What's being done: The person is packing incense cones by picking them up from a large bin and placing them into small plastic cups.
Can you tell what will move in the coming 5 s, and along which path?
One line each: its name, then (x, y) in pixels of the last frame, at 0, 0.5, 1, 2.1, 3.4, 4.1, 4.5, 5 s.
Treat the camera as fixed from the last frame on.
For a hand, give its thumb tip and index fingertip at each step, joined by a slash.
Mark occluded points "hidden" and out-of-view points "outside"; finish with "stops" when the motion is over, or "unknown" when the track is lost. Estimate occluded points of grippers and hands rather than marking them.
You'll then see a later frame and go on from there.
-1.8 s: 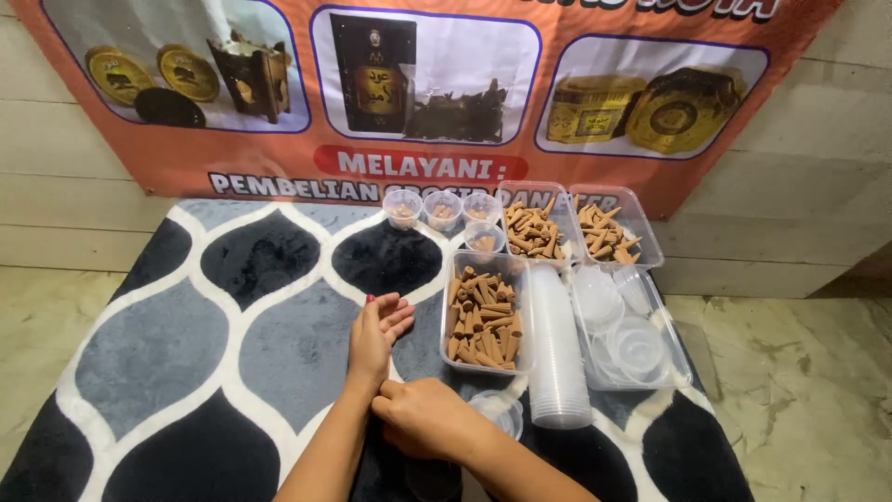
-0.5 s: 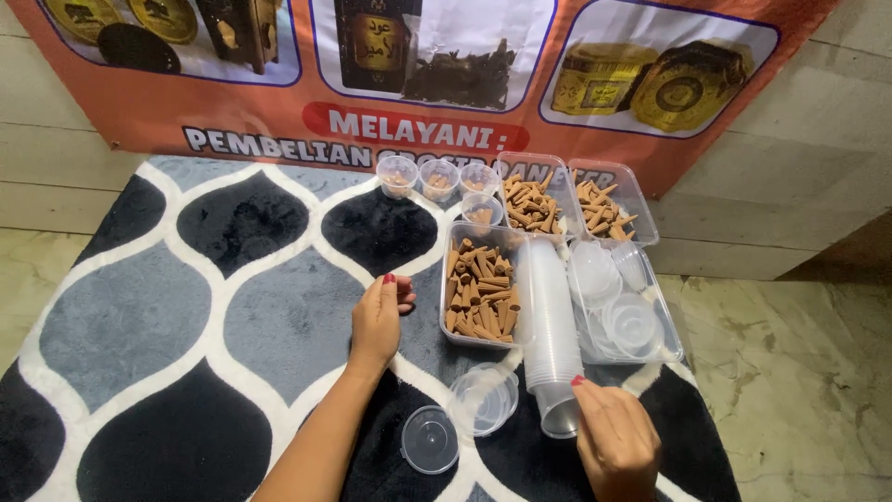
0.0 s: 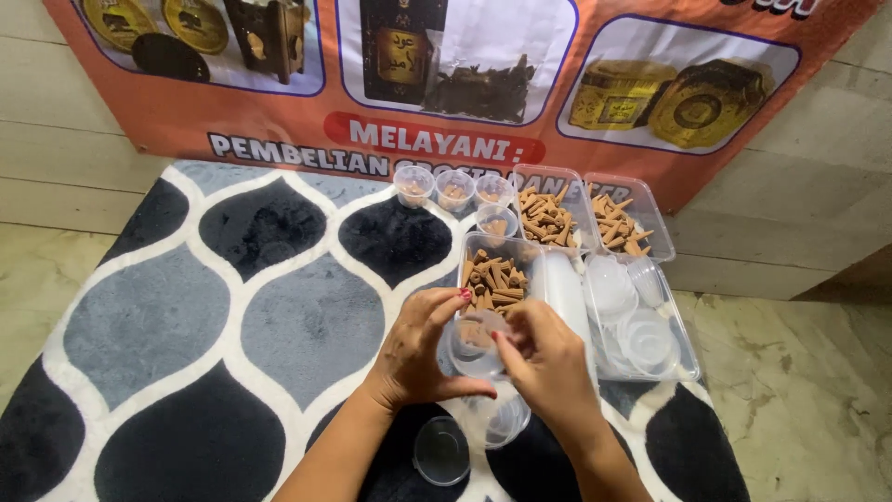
small clear plastic cup: (475, 343) (412, 289) (414, 290) (425, 304) stops
brown incense cone: hidden hidden hidden (426, 301) (421, 316) stops
left hand: (496, 395)/(464, 297) (438, 309)/(399, 262) (441, 309)/(402, 263) (437, 327)/(425, 276) (442, 334)/(419, 270) (449, 343)/(430, 278) (442, 337)/(421, 273) (444, 336)/(423, 272)
right hand: (501, 338)/(509, 336) (484, 295)/(477, 286) (480, 291)/(482, 294) (425, 318)/(434, 324) (476, 285)/(477, 286) (440, 313)/(442, 315) (497, 285)/(490, 283) (464, 305)/(467, 297)

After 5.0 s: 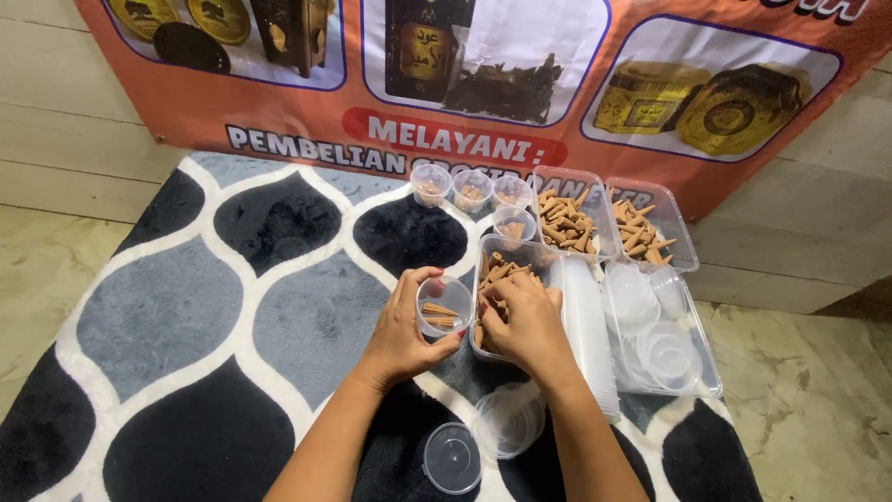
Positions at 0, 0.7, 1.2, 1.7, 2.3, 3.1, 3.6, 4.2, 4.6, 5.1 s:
small clear plastic cup: (443, 307) (447, 312) (446, 308) (446, 309) (446, 312) (447, 309) (446, 310) (443, 306) (431, 292) (444, 306)
round clear plastic lid: (453, 457) (453, 457) (453, 457) (453, 457) (453, 457) (453, 457) (453, 457) (453, 457) (465, 385) (480, 302)
brown incense cone: hidden hidden hidden hidden (457, 288) (444, 309) (445, 311) (440, 305) (427, 292) hidden
left hand: (461, 340)/(442, 274) (469, 348)/(452, 281) (460, 344)/(444, 275) (463, 345)/(446, 277) (465, 349)/(449, 276) (460, 347)/(447, 276) (461, 347)/(447, 275) (457, 335)/(443, 272) (445, 318)/(424, 261) (462, 329)/(444, 271)
right hand: (481, 309)/(484, 301) (464, 310)/(463, 300) (512, 292)/(503, 287) (486, 307)/(488, 304) (473, 300)/(468, 301) (506, 303)/(494, 296) (497, 303)/(499, 304) (467, 336)/(468, 342) (452, 473)/(429, 430) (458, 325)/(474, 292)

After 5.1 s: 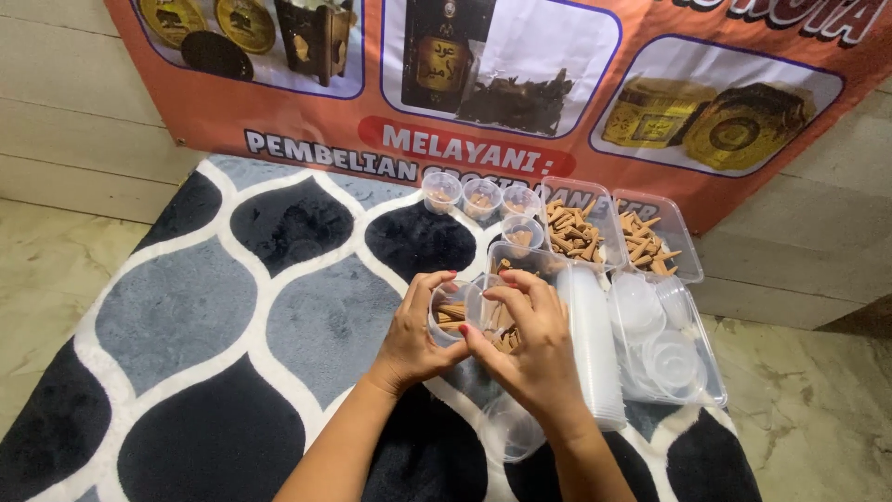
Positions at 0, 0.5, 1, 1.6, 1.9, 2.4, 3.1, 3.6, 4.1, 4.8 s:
round clear plastic lid: (489, 307) (465, 305) (469, 297) (461, 302) (459, 305) (460, 308) (465, 297) (470, 306) (468, 304) (467, 312)
left hand: (470, 333)/(454, 276) (480, 331)/(461, 280) (426, 307)/(456, 274) (459, 305)/(457, 270) (460, 310)/(452, 271) (463, 310)/(455, 273) (463, 307)/(441, 268) (455, 303)/(457, 283) (464, 303)/(456, 281) (465, 305)/(456, 290)
right hand: (468, 329)/(484, 297) (446, 319)/(466, 305) (447, 312)/(472, 294) (473, 306)/(478, 275) (470, 306)/(473, 280) (469, 306)/(472, 282) (478, 299)/(481, 283) (482, 302)/(485, 282) (476, 306)/(482, 282) (473, 303)/(472, 297)

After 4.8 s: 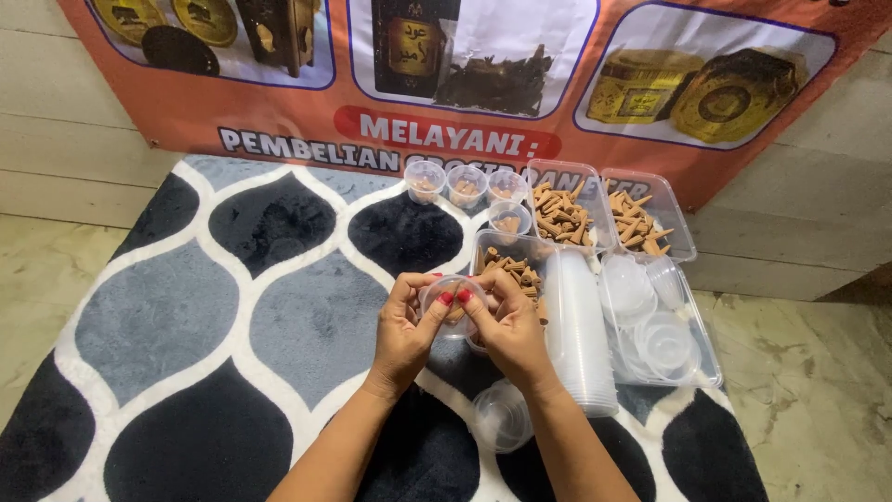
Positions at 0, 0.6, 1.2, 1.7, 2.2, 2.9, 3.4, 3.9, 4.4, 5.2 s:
round clear plastic lid: (453, 304) (450, 286) (452, 289) (453, 291) (455, 291) (455, 298) (455, 302) (455, 298) (458, 298) (450, 305)
right hand: (458, 294)/(456, 288) (464, 297)/(469, 282) (466, 302)/(472, 281) (465, 296)/(471, 278) (467, 294)/(474, 281) (453, 308)/(458, 273) (459, 298)/(476, 289) (459, 294)/(468, 281) (461, 296)/(471, 281) (462, 289)/(464, 290)

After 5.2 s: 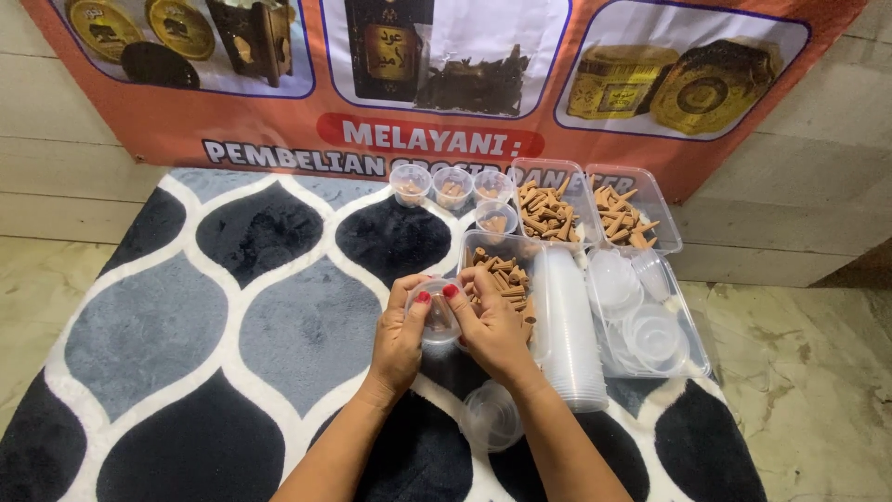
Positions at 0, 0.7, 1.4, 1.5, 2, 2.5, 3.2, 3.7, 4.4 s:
small clear plastic cup: (438, 312) (446, 309) (440, 302) (432, 302) (438, 291) (438, 296) stops
round clear plastic lid: (438, 307) (446, 305) (440, 297) (432, 294) (438, 286) (438, 291) stops
left hand: (424, 296)/(437, 285) (403, 300)/(441, 282) (432, 302)/(420, 280) (421, 296)/(420, 278) (442, 308)/(408, 280) (429, 299)/(425, 270) (447, 313)/(419, 276) (437, 308)/(429, 273) (435, 306)/(420, 280)
right hand: (448, 290)/(451, 291) (423, 311)/(447, 287) (460, 286)/(458, 291) (449, 298)/(449, 283) (454, 288)/(447, 271) (442, 299)/(447, 273) (450, 293)/(451, 274) (449, 292)/(452, 278) (448, 296)/(456, 281)

